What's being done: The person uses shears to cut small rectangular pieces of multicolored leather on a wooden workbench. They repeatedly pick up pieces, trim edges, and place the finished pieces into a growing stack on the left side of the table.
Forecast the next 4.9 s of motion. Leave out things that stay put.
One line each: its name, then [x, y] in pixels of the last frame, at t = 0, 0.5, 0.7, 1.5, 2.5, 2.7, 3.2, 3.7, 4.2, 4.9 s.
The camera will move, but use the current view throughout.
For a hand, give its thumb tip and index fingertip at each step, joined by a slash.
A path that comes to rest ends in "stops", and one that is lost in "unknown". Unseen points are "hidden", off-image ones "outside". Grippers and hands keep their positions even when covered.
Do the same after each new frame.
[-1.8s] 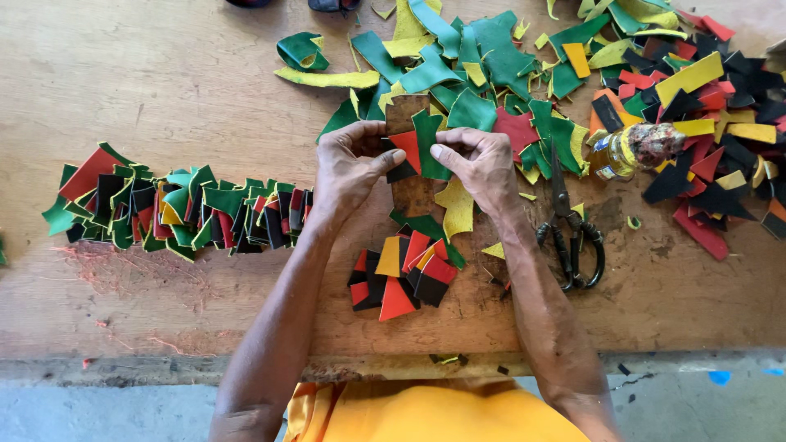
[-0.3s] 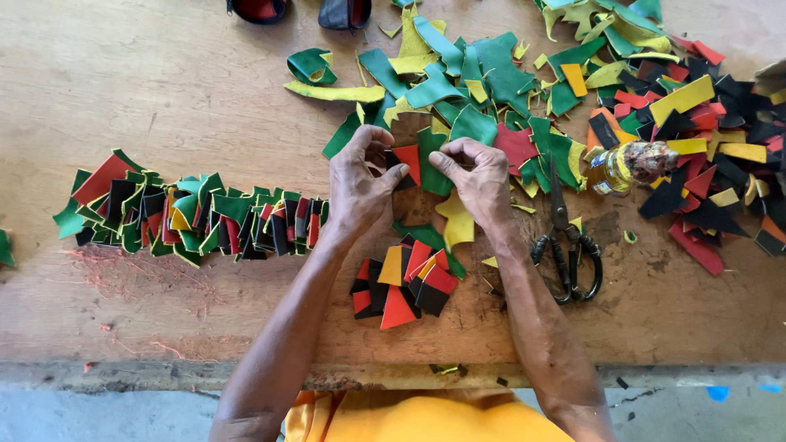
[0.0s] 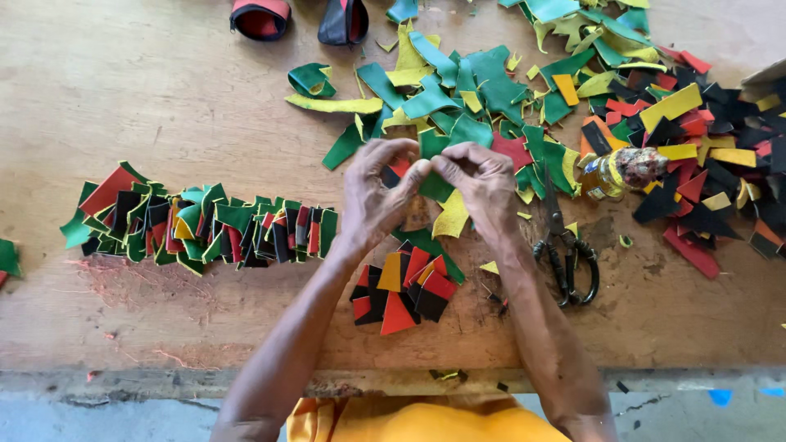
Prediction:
black-handled metal shears: [558, 233] [552, 233] [558, 233] [518, 246] [555, 186] [530, 190] [530, 165] [499, 219] [482, 227] [481, 215]
green leather piece with yellow back: [435, 176] [421, 169] [421, 167] [485, 210] [466, 196] [463, 194] [472, 223] [459, 150] [469, 148] [466, 142]
left hand: [425, 164]/[414, 150] [413, 157]/[414, 158] [411, 157]/[413, 157] [480, 204]/[487, 196] [467, 209]/[468, 196] [460, 198]/[463, 195] [458, 230]/[466, 216] [464, 163]/[467, 140] [478, 163]/[477, 127] [476, 160]/[475, 122]
right hand: [438, 160]/[440, 155] [542, 272]/[570, 253] [558, 280]/[575, 270] [509, 298]/[513, 277] [489, 216]/[519, 212] [485, 210]/[512, 211] [498, 189]/[515, 186] [468, 246]/[477, 245] [455, 262]/[457, 248] [457, 247]/[462, 247]

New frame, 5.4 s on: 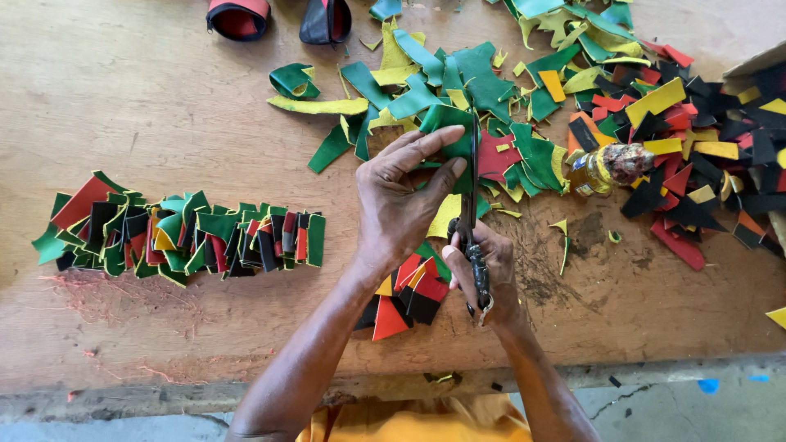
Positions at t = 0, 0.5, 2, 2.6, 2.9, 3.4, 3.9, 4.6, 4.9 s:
black-handled metal shears: [469, 219] [463, 218] [466, 226] [468, 224] [466, 223] [466, 221] [479, 220] [524, 204] [524, 204]
green leather piece with yellow back: [450, 147] [449, 149] [452, 166] [455, 161] [455, 162] [454, 164] [453, 175] [440, 176] [438, 169]
left hand: [462, 165]/[460, 127] [458, 169]/[455, 129] [457, 179]/[453, 142] [457, 175]/[458, 132] [458, 174]/[458, 131] [457, 176]/[457, 135] [457, 183]/[458, 144] [432, 180]/[436, 167] [384, 176]/[358, 175]
right hand: [448, 246]/[451, 252] [442, 243]/[444, 251] [445, 261]/[450, 255] [447, 255]/[448, 254] [445, 252]/[448, 254] [445, 245]/[451, 257] [455, 242]/[466, 251] [454, 193]/[443, 180] [441, 175]/[437, 170]

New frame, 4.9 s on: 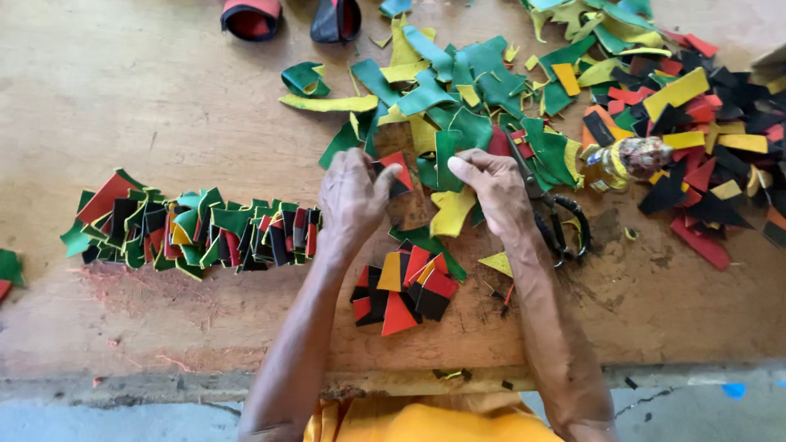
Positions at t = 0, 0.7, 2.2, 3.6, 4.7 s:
green leather piece with yellow back: [448, 160] [431, 173] [334, 224] [326, 231] [326, 231]
black leather patch with red triangle: [395, 173] [399, 175] [321, 219] [314, 229] [314, 229]
red and black rectangular leather patch: [436, 295] [436, 295] [436, 295] [442, 283] [461, 200]
left hand: [394, 167]/[368, 167] [395, 166]/[389, 161] [320, 210]/[311, 201] [389, 329]/[431, 243] [453, 217]/[444, 172]
right hand: [451, 165]/[448, 161] [435, 174]/[437, 169] [355, 214]/[316, 189] [444, 305]/[448, 252] [539, 232]/[563, 211]

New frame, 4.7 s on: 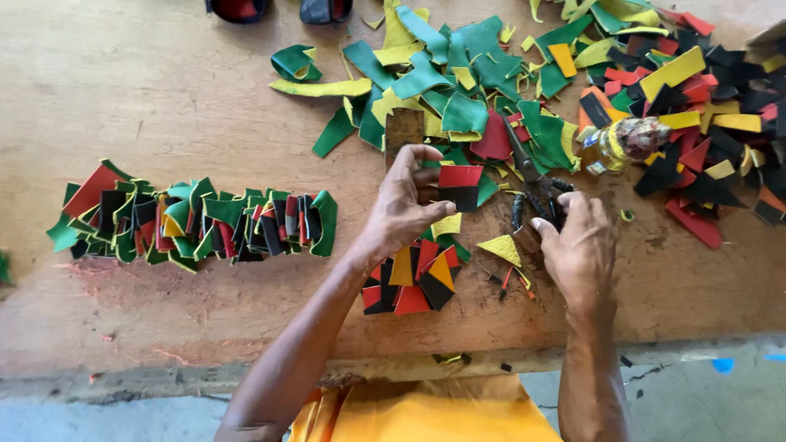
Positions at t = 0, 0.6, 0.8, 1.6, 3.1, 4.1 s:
black-handled metal shears: [536, 187] [532, 223] [493, 222] [492, 213] [493, 206] [494, 206]
red and black rectangular leather patch: [459, 187] [457, 142] [475, 129] [478, 116] [489, 125] [491, 129]
left hand: [452, 205]/[442, 159] [445, 138]/[450, 119] [471, 141]/[468, 105] [481, 128]/[476, 89] [492, 141]/[492, 97] [491, 142]/[493, 100]
right hand: [539, 220]/[563, 198] [500, 250]/[504, 235] [469, 262]/[471, 241] [464, 243]/[473, 241] [470, 220]/[474, 230] [466, 225]/[471, 229]

